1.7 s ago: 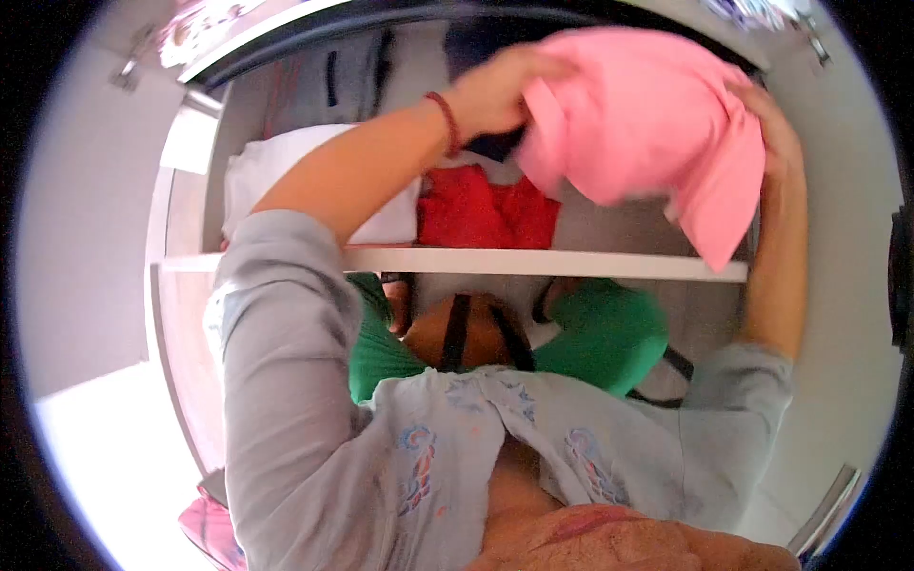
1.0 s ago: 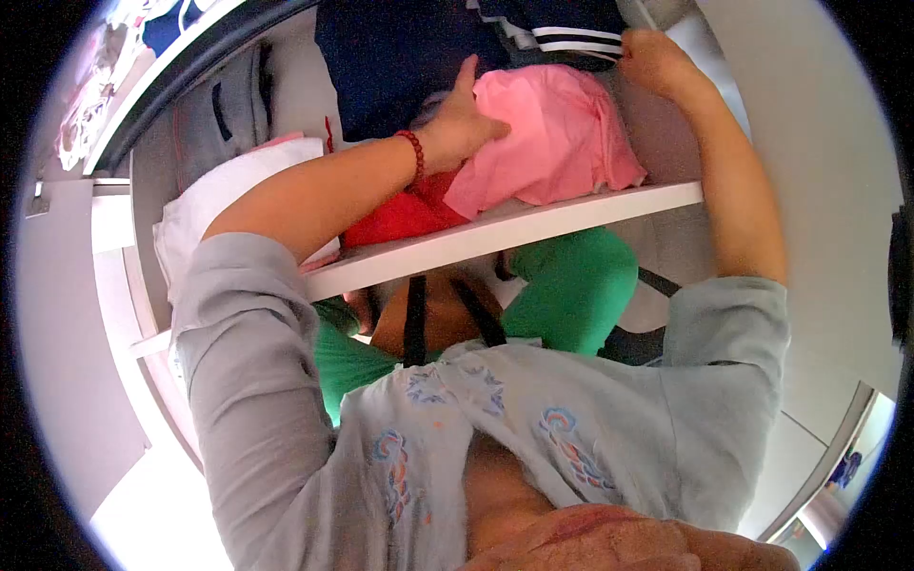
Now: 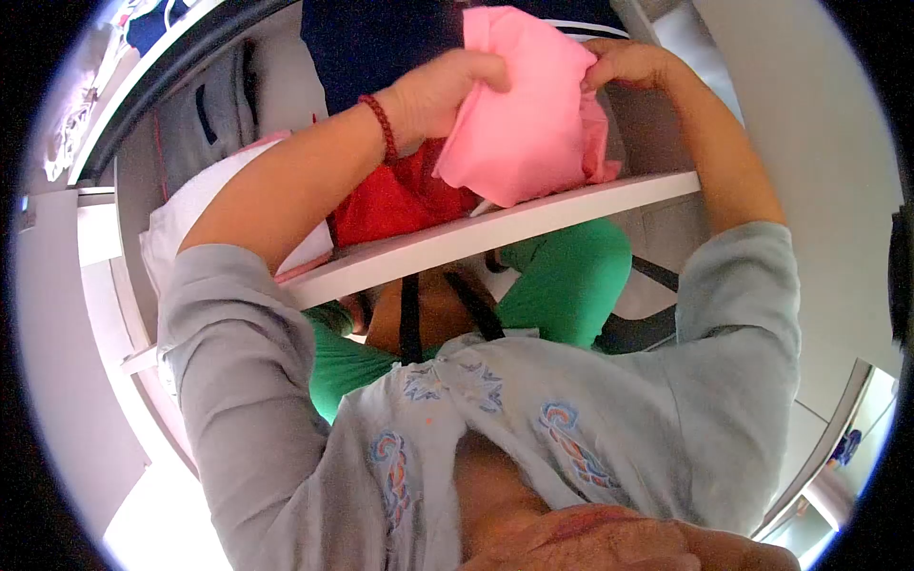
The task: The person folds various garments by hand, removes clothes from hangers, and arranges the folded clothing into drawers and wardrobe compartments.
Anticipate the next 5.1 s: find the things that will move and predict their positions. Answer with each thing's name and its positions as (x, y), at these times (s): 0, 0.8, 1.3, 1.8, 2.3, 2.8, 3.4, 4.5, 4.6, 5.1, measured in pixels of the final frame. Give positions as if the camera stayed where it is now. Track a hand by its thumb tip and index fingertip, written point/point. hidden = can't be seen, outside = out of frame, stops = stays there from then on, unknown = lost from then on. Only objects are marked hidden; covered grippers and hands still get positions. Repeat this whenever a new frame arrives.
folded salmon-pink garment: (528, 111) (550, 141) (557, 140) (474, 170) stops
pale pink drawstring shorts: hidden hidden hidden (323, 264) (323, 264) (323, 264) (308, 282) (254, 332) (243, 332) (213, 339)
left hand: (514, 78)/(535, 74) (513, 146)/(494, 152) (497, 172)/(515, 151) (413, 175)/(415, 164) (222, 383)/(227, 371) (323, 305)/(318, 298) (300, 291)/(303, 291) (218, 423)/(193, 403) (204, 436)/(179, 416) (180, 512)/(160, 518)
right hand: (583, 89)/(549, 64) (593, 80)/(599, 63) (598, 120)/(600, 107) (533, 70)/(502, 37) (275, 366)/(252, 370) (239, 355)/(223, 349) (273, 339)/(272, 330) (209, 389)/(188, 376) (196, 383)/(175, 376) (126, 382)/(115, 361)

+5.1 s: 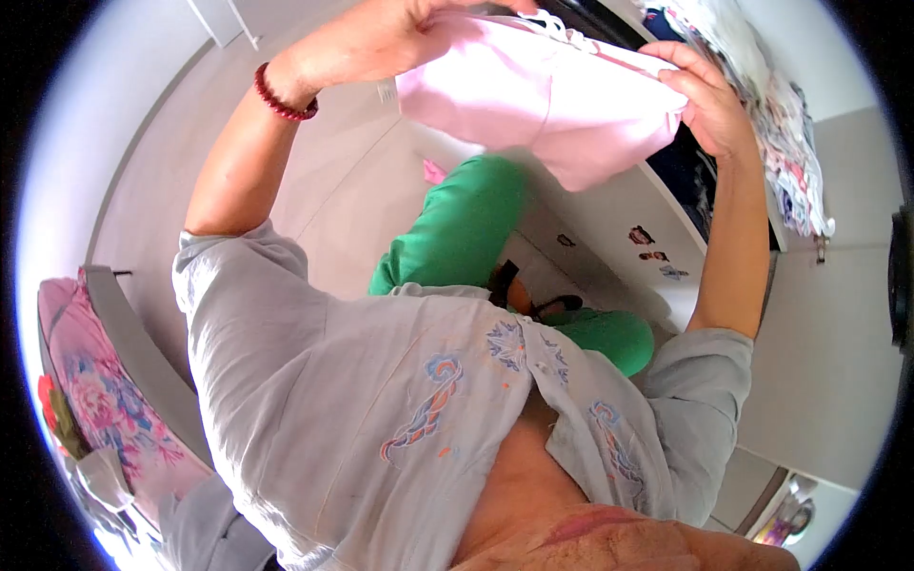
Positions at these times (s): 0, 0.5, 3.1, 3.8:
pale pink drawstring shorts: (543, 100) (576, 131) hidden (715, 215)
left hand: (442, 32)/(533, 13) (509, 29)/(558, 36) unknown
right hand: (663, 70)/(641, 51) (702, 156)/(684, 123) unknown

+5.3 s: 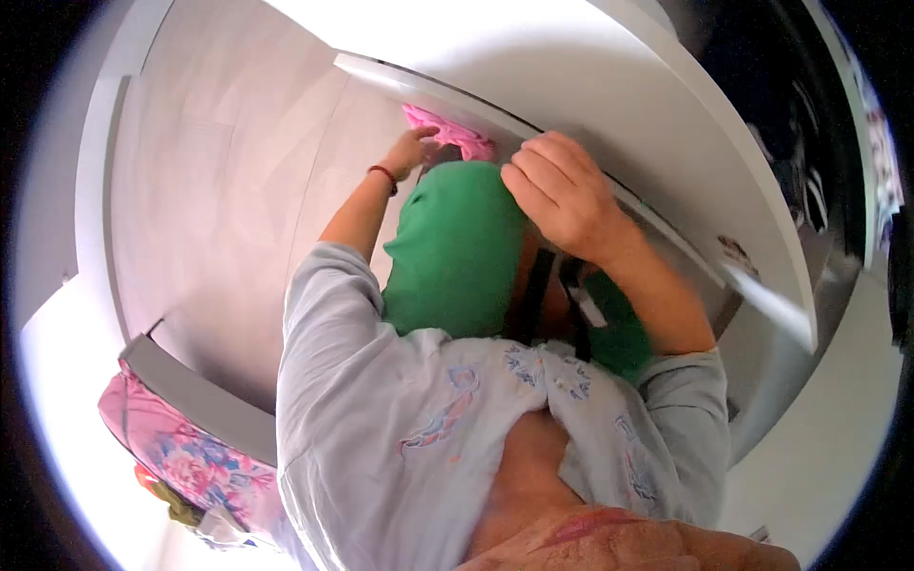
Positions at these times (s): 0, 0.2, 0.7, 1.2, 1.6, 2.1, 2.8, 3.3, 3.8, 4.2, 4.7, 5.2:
pink underwear with bunny print: (436, 124) (436, 124) (437, 132) (458, 133) (493, 165) (498, 158) (614, 251) (756, 418) (809, 370) (782, 373) (755, 354) (737, 486)
coral-pink underwear: (478, 148) (478, 148) (478, 148) (468, 145) (461, 142) (469, 146) (531, 131) (572, 285) (711, 261) (653, 262) (548, 232) (566, 312)
white drawer with colorful clothes: (521, 140) (544, 146) (650, 250) stops
left hand: (435, 139)/(439, 123) (448, 153)/(445, 120) (437, 146)/(437, 138) (449, 144)/(465, 141) (462, 157)/(452, 142) (449, 138)/(451, 135) (496, 85)/(509, 92) (678, 243)/(693, 180) (752, 180)/(761, 152) (709, 205)/(707, 177) (660, 143)/(668, 114) (747, 211)/(741, 204)
right hand: (531, 183)/(516, 168) (506, 154)/(499, 146) (496, 190)/(493, 172) (459, 174)/(462, 129) (508, 177)/(505, 175) (511, 166)/(511, 157) (607, 202)/(600, 176) (766, 316)/(777, 284) (752, 274)/(773, 264) (741, 256)/(754, 258) (765, 270)/(771, 249) (799, 375)/(801, 283)

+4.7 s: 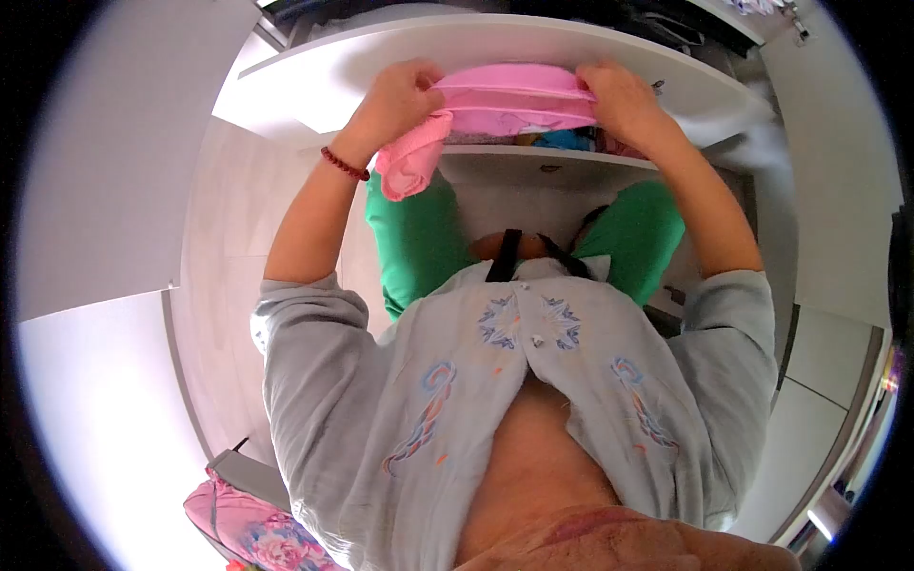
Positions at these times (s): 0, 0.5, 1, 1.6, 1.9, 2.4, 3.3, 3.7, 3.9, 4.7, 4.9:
pink underwear with bunny print: (514, 100) (506, 120) (491, 64) (476, 141) (508, 116) (572, 124) (624, 169) (587, 110) (584, 97) stops
coral-pink underwear: (411, 157) (382, 151) (378, 98) (398, 36) (434, 38) (482, 81) (493, 116) (449, 182) (473, 180) (438, 150) (460, 156)
left hand: (430, 85)/(431, 72) (414, 68)/(429, 68) (347, 7)/(383, 10) outside (322, 51)/(337, 46) (455, 80)/(448, 40) (433, 67)/(458, 71) (489, 112)/(483, 70) (539, 129)/(543, 56) (510, 95)/(512, 75) (547, 101)/(549, 82)
right hand: (594, 89)/(583, 75) (579, 78)/(539, 55) (564, 45)/(544, 29) (449, 57)/(460, 64) (515, 6)/(513, 16) (511, 18)/(543, 19) (567, 74)/(555, 58) (616, 55)/(598, 36) (631, 65)/(595, 23) (621, 20)/(628, 22) (591, 21)/(600, 23)

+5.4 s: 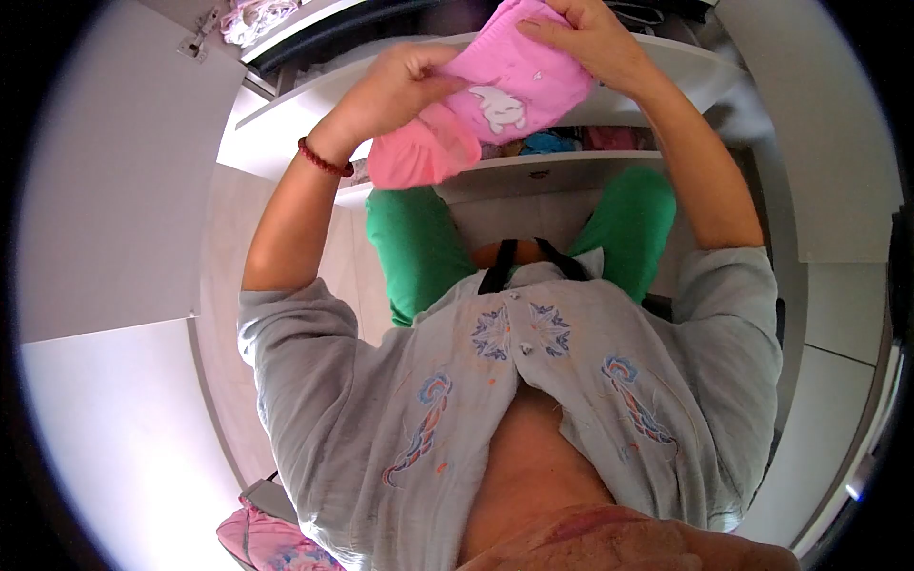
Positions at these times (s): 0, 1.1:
pink underwear with bunny print: (514, 79) (531, 43)
coral-pink underwear: (423, 151) (472, 150)
left hand: (462, 84)/(481, 69) (517, 48)/(515, 42)
right hand: (525, 30)/(522, 27) (559, 9)/outside

